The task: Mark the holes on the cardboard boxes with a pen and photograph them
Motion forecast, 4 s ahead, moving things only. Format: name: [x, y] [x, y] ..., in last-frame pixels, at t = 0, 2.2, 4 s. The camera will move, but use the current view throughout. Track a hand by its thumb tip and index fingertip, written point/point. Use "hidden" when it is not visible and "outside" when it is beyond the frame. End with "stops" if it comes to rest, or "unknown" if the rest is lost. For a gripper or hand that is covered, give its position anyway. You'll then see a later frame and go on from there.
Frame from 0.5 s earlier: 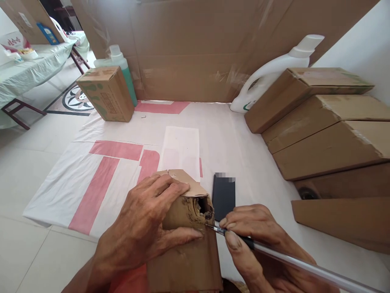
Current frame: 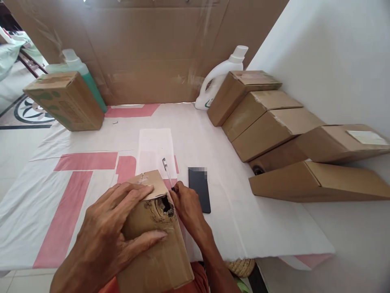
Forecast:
small plain brown cardboard box: [154, 236] [142, 260] [125, 216]
black smartphone: [199, 189] [217, 218] [202, 182]
left hand: [161, 226]/[151, 189] [154, 235]/[143, 201] unknown
right hand: [174, 189]/[174, 195] [250, 259]/[208, 230] [163, 225]/[156, 189]

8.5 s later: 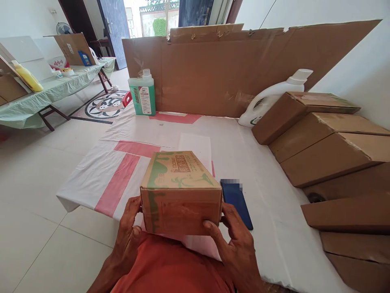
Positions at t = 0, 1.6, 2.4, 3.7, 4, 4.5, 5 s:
green-printed coconut cardboard box: [180, 192] [174, 188] [191, 238] [172, 235] [169, 223] [192, 200] [189, 203]
clear pen with black grip: [203, 170] [203, 170] [203, 170] [203, 170] [203, 170] [203, 170] [221, 170]
left hand: [136, 224]/[148, 197] [166, 194]/[158, 161] [166, 232]/[151, 184] [152, 176]/[154, 171] [150, 169]/[151, 168] [174, 164]/[174, 166] [177, 173]/[176, 164]
right hand: [205, 216]/[208, 198] [206, 173]/[195, 189] [193, 183]/[197, 177] [158, 175]/[171, 178] [153, 167]/[164, 171] [203, 162]/[203, 161] [219, 183]/[224, 190]

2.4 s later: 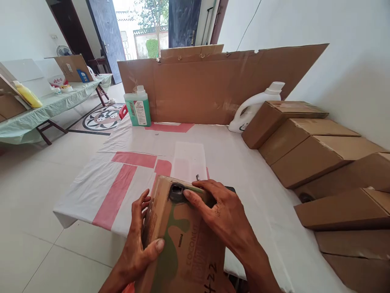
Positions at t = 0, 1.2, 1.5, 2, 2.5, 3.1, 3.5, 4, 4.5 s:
green-printed coconut cardboard box: [183, 240] [167, 242] [164, 231] [186, 208] [184, 210] [185, 212] [182, 211] [182, 209] [184, 208]
clear pen with black grip: [197, 177] [197, 177] [197, 177] [197, 177] [215, 177] [218, 173] [213, 174] [212, 175] [218, 168]
left hand: [162, 238]/[148, 193] [148, 184]/[150, 180] [146, 178]/[147, 177] [169, 172]/[169, 174] [172, 181]/[172, 172] [172, 157]/[175, 158] [182, 185]/[182, 171] stops
right hand: [185, 189]/[190, 184] [153, 183]/[167, 186] [149, 176]/[161, 179] [195, 169]/[196, 167] [214, 188]/[218, 195] [188, 164]/[185, 169] [185, 166]/[184, 172] [184, 171]/[185, 179] [192, 159]/[190, 165]

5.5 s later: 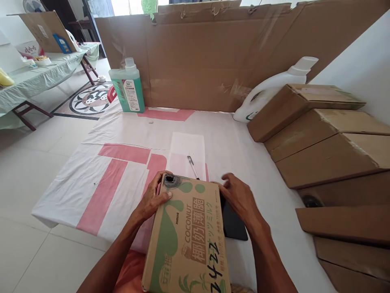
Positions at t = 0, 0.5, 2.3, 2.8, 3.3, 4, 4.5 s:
green-printed coconut cardboard box: [188, 236] [191, 242] hidden [195, 257] [199, 260] [186, 231] [189, 231]
black smartphone: [234, 221] [234, 223] [178, 279] outside [169, 276] [275, 239] [244, 228]
right hand: [211, 185]/[217, 185] [225, 222]/[231, 224] [204, 234]/[171, 231] [215, 238]/[170, 247] [200, 233]/[163, 236] [297, 230]/[260, 219] [252, 221]/[250, 233]

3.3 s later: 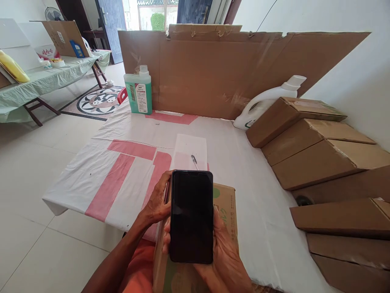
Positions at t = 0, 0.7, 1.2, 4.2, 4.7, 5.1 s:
green-printed coconut cardboard box: [201, 248] [194, 226] [192, 228] [135, 100] stops
black smartphone: [191, 216] [271, 212] [243, 218] hidden [250, 224] [250, 224]
left hand: [183, 194]/[181, 175] [175, 184]/[173, 168] [160, 184]/[161, 169] [129, 105]/[125, 104] [136, 107]/[122, 104] [231, 168]/[227, 150]
right hand: [209, 204]/[176, 209] [289, 207]/[258, 205] [250, 214]/[249, 226] [141, 109]/[149, 97] [156, 121]/[162, 114] [385, 257]/outside

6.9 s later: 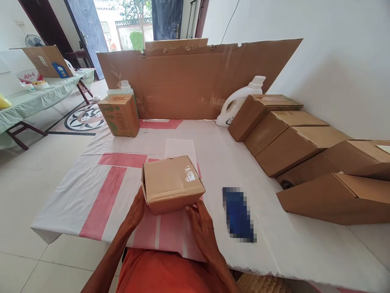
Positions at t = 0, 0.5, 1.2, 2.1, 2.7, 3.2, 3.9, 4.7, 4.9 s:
small plain brown cardboard box: [172, 185] [167, 182] [168, 202] [170, 238] [173, 234] [171, 228] [174, 234] [171, 233] [175, 236]
clear pen with black grip: [188, 171] [188, 171] [188, 171] [188, 171] [188, 171] [190, 167] [271, 243] [283, 239] [255, 190]
left hand: [146, 188]/[151, 180] [146, 189]/[143, 179] [139, 192]/[145, 179] [171, 211]/[167, 189] [165, 200]/[168, 188] [169, 219]/[175, 187] [178, 220]/[178, 194] [178, 222]/[177, 195] [176, 220]/[175, 192]

